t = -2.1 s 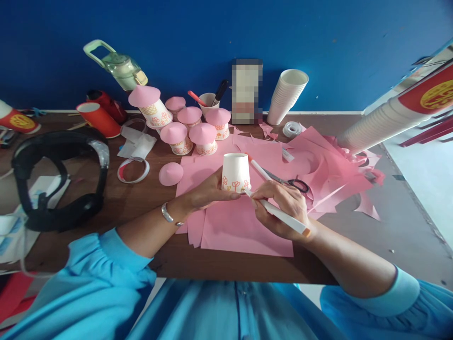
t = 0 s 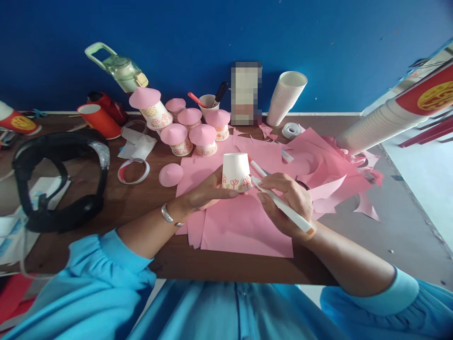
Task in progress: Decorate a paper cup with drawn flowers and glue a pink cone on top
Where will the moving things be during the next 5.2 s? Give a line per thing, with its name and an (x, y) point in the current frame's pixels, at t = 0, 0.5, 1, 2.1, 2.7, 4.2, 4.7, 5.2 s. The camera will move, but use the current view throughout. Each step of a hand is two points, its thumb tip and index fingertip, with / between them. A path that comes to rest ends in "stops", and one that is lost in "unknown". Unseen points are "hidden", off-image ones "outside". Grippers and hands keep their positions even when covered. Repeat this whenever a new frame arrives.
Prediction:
white marker with orange end: (284, 207) (277, 211) (279, 216) (277, 215) (279, 214) (279, 214) (279, 216) (286, 211)
left hand: (244, 194)/(252, 178) (245, 195)/(251, 179) (245, 195)/(253, 168) (243, 196)/(250, 174) (242, 197)/(246, 181) (244, 197)/(248, 180) (244, 199)/(247, 180) (243, 196)/(251, 173)
right hand: (261, 191)/(260, 190) (255, 197)/(251, 193) (256, 200)/(252, 203) (254, 199)/(252, 203) (256, 197)/(254, 202) (256, 198)/(253, 202) (255, 200)/(254, 204) (260, 197)/(259, 200)

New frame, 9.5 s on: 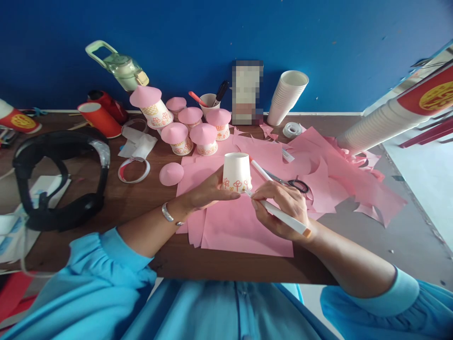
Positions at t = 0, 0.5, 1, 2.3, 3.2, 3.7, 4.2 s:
left hand: (247, 196)/(252, 179) (247, 197)/(250, 177) (247, 198)/(248, 179) (246, 194)/(254, 176) (245, 195)/(252, 164) (248, 196)/(253, 165) (246, 197)/(253, 172)

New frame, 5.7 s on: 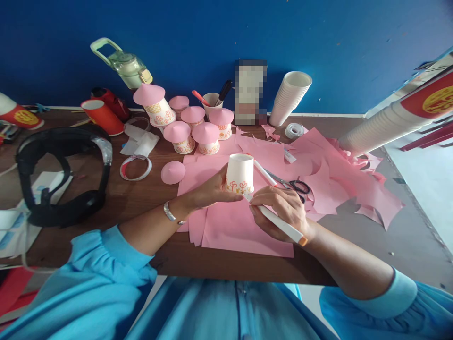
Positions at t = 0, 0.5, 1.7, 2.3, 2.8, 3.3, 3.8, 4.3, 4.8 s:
white marker with orange end: (277, 220) (283, 214) (282, 214) (279, 214) (282, 215) (279, 216) (278, 215) (281, 217) (284, 207)
left hand: (250, 197)/(252, 175) (247, 195)/(253, 168) (245, 193)/(253, 173) (244, 196)/(249, 183) (245, 195)/(250, 182) (245, 195)/(248, 180) (246, 197)/(252, 178) (246, 198)/(251, 173) (245, 190)/(252, 166)
right hand: (255, 202)/(251, 207) (260, 198)/(257, 199) (259, 201)/(254, 200) (256, 199)/(253, 203) (259, 199)/(256, 202) (256, 200)/(252, 205) (255, 200)/(251, 203) (258, 203)/(254, 207) (262, 194)/(260, 192)

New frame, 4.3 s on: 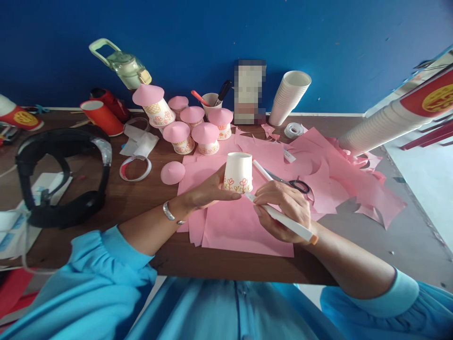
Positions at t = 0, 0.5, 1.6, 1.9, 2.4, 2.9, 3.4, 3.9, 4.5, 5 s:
white marker with orange end: (281, 217) (283, 207) (275, 219) (270, 219) (268, 218) (269, 218) (278, 220) (276, 217) stops
left hand: (245, 198)/(251, 173) (244, 190)/(251, 165) (248, 195)/(250, 165) (249, 196)/(248, 164) (250, 197)/(246, 169) (250, 196)/(246, 176) (247, 194)/(249, 168) (247, 193)/(248, 177) stops
right hand: (257, 203)/(253, 207) (262, 194)/(259, 192) (252, 203)/(250, 203) (248, 202)/(246, 204) (248, 200)/(246, 203) (250, 198)/(247, 203) (256, 200)/(252, 202) (256, 202)/(249, 201) stops

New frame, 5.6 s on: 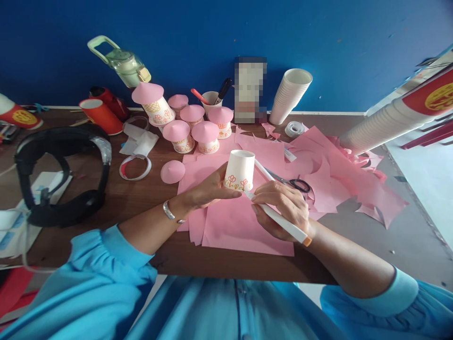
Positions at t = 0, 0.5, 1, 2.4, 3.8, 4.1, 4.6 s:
white marker with orange end: (279, 219) (278, 218) (278, 215) (277, 210) (279, 215) (279, 215) (282, 213)

